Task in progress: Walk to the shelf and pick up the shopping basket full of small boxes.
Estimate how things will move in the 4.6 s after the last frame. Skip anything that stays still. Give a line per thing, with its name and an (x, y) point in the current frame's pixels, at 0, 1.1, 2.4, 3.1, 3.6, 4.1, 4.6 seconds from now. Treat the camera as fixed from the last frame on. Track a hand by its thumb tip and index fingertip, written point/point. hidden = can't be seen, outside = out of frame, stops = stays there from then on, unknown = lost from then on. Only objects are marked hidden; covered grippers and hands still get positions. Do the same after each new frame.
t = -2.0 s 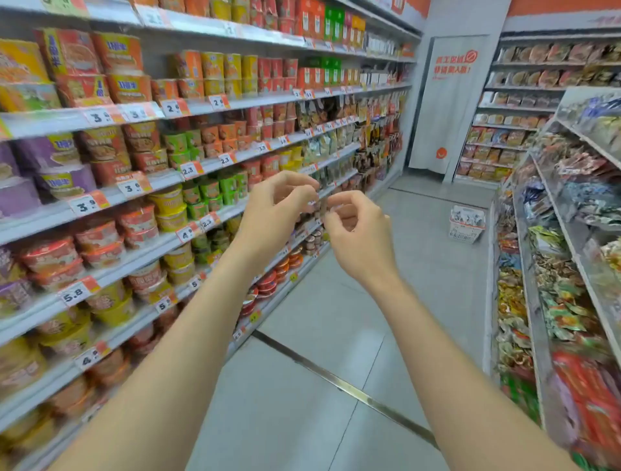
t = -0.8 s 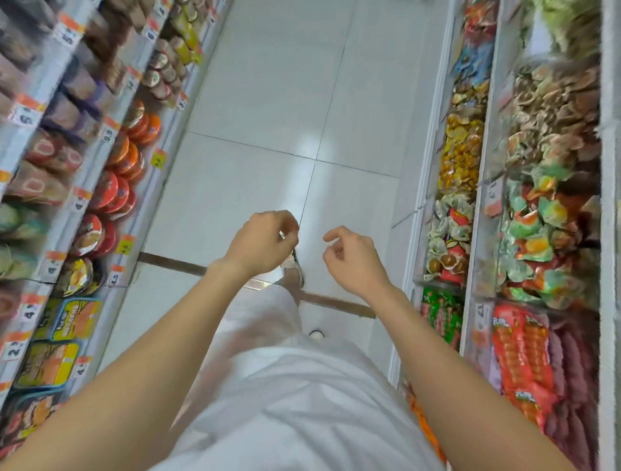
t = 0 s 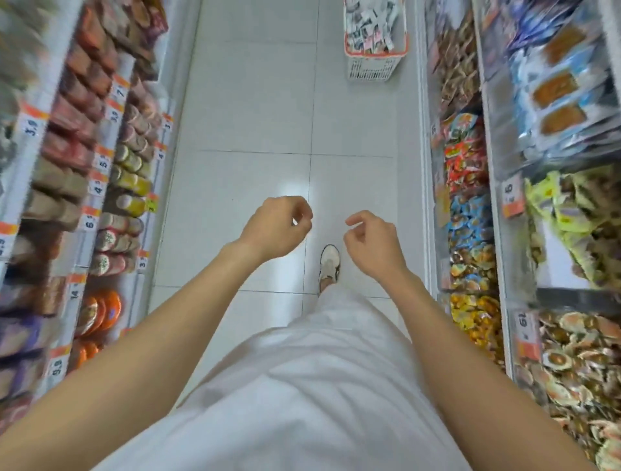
white shopping basket with orange handles: (375, 37) (375, 37) (376, 40) (375, 45) (376, 25) (357, 12) (303, 1)
left hand: (303, 220)/(310, 222) outside outside (364, 6)/(372, 9) outside outside outside
right hand: (353, 234)/(347, 225) outside outside (353, 34)/(357, 50) outside/(380, 11) outside outside

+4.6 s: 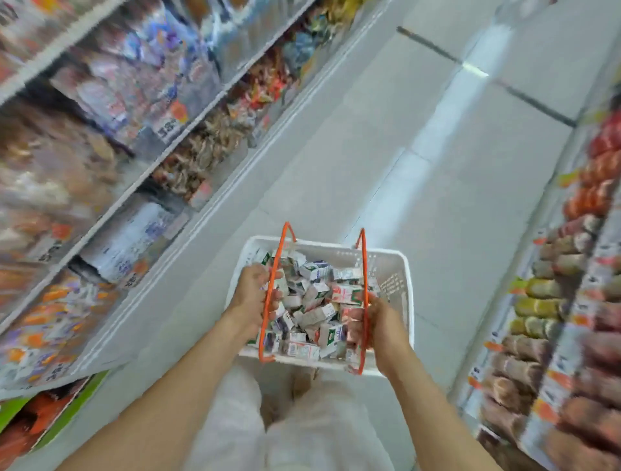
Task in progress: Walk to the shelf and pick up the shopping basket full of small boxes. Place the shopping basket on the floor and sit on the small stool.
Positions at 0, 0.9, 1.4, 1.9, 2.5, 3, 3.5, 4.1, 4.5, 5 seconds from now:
white shopping basket with orange handles: (320, 305) (485, 50) outside outside outside outside outside outside stops
left hand: (263, 271)/(285, 276) outside outside outside outside outside outside outside outside outside
right hand: (368, 305)/(353, 300) (579, 0)/outside outside outside outside outside outside outside outside outside

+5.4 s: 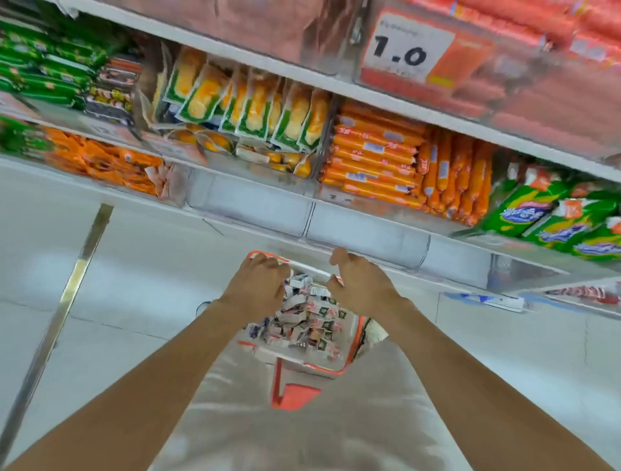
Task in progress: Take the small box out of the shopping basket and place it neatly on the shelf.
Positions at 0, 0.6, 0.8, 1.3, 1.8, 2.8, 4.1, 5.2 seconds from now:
pink peach juice carton: hidden hidden (323, 313) (323, 313) (323, 313) (303, 289) (320, 288) (387, 276)
purple grape juice carton: hidden hidden hidden hidden (303, 284) (313, 280) (342, 292) (423, 265)
left hand: (278, 284)/(286, 274) (293, 300)/(304, 290) (296, 296)/(304, 288) (291, 299)/(304, 296) (308, 307)/(319, 298) (292, 283)/(297, 292) (321, 281)/(325, 273) (386, 273)/(389, 263)
right hand: (331, 274)/(336, 258) (329, 299)/(328, 304) (328, 297)/(329, 301) (340, 318)/(344, 325) (358, 325)/(354, 317) (329, 282)/(322, 273) (339, 287)/(339, 281) (428, 265)/(421, 253)

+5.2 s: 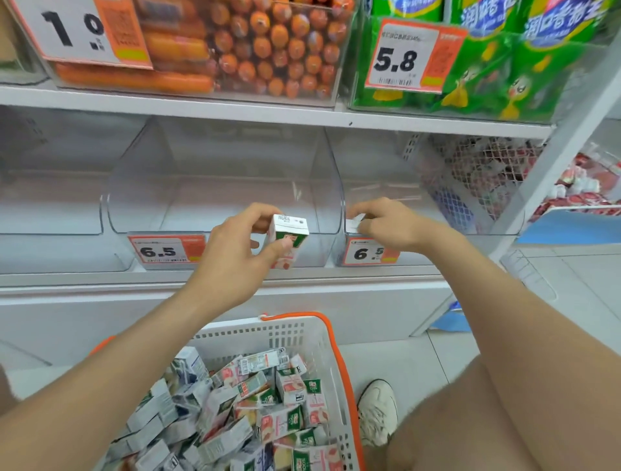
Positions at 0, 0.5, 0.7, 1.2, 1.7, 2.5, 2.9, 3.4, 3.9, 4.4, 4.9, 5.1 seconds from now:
pink peach juice carton: (287, 240) (228, 247) (142, 229) outside outside outside stops
pink peach juice carton: hidden hidden hidden hidden hidden (197, 418) (197, 418) (189, 392) (115, 361) outside outside outside
purple grape juice carton: hidden hidden hidden hidden hidden hidden (148, 402) (126, 401) (88, 353) outside outside (4, 294)
left hand: (287, 239)/(283, 216) (228, 238)/(220, 217) (142, 212)/(151, 196) outside outside (130, 425)/(129, 429) (101, 451)/(153, 408) (109, 400)/(146, 374) (90, 325)/(98, 313) outside outside outside
right hand: (363, 225)/(344, 216) (281, 209)/(274, 199) (151, 221)/(151, 201) outside outside (217, 379)/(209, 383) (239, 403)/(212, 384) (183, 403)/(182, 372) (124, 348)/(126, 317) outside outside outside

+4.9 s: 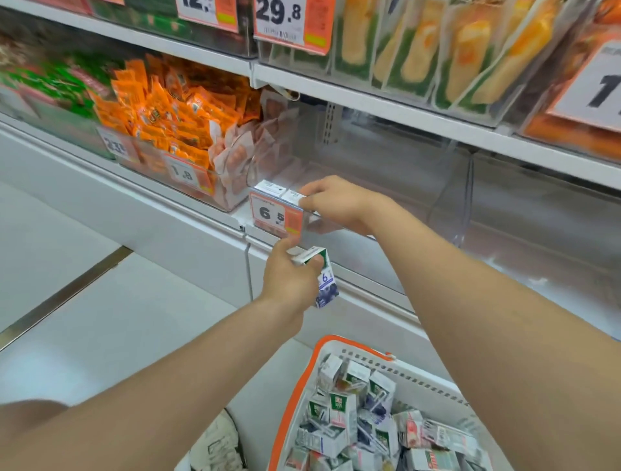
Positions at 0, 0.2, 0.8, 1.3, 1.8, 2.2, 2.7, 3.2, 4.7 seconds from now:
purple grape juice carton: (319, 277) (333, 280) (556, 365) outside outside outside stops
pink peach juice carton: hidden hidden hidden hidden hidden hidden outside outside (431, 258)
pink peach juice carton: hidden hidden hidden hidden outside outside outside outside (512, 332)
left hand: (315, 253)/(300, 235) (332, 255)/(328, 252) (565, 325)/(552, 317) outside outside outside outside outside (438, 247)/(420, 236)
right hand: (304, 206)/(294, 213) (330, 202)/(318, 203) (572, 344)/(556, 311) outside outside outside outside outside (553, 335)/(560, 319)

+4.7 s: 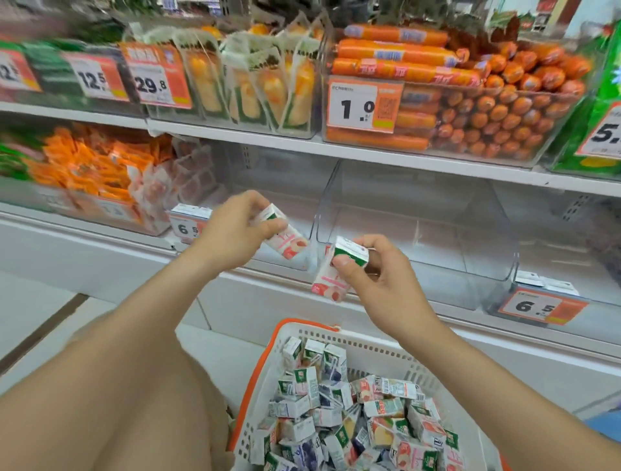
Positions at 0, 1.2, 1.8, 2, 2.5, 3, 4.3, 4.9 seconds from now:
pink peach juice carton: (282, 231) hidden (227, 233) stops
pink peach juice carton: (340, 268) (263, 229) (249, 238) stops
purple grape juice carton: (335, 362) (335, 362) (335, 362) (335, 362) (338, 373) (337, 355) (312, 263) (371, 266)
orange juice carton: hidden hidden hidden hidden hidden (382, 358) (331, 245) hidden
left hand: (283, 222)/(271, 217) (248, 234)/(249, 231) (309, 375)/(319, 372) (310, 368)/(333, 359) (319, 365)/(339, 348) (340, 335)/(341, 337) (317, 245)/(316, 237) (365, 231)/(357, 256)
right hand: (338, 257)/(347, 248) (266, 222)/(262, 221) (372, 380)/(361, 384) (390, 391)/(376, 384) (404, 397)/(392, 375) (389, 350)/(379, 356) (339, 236)/(338, 246) (362, 283)/(376, 232)

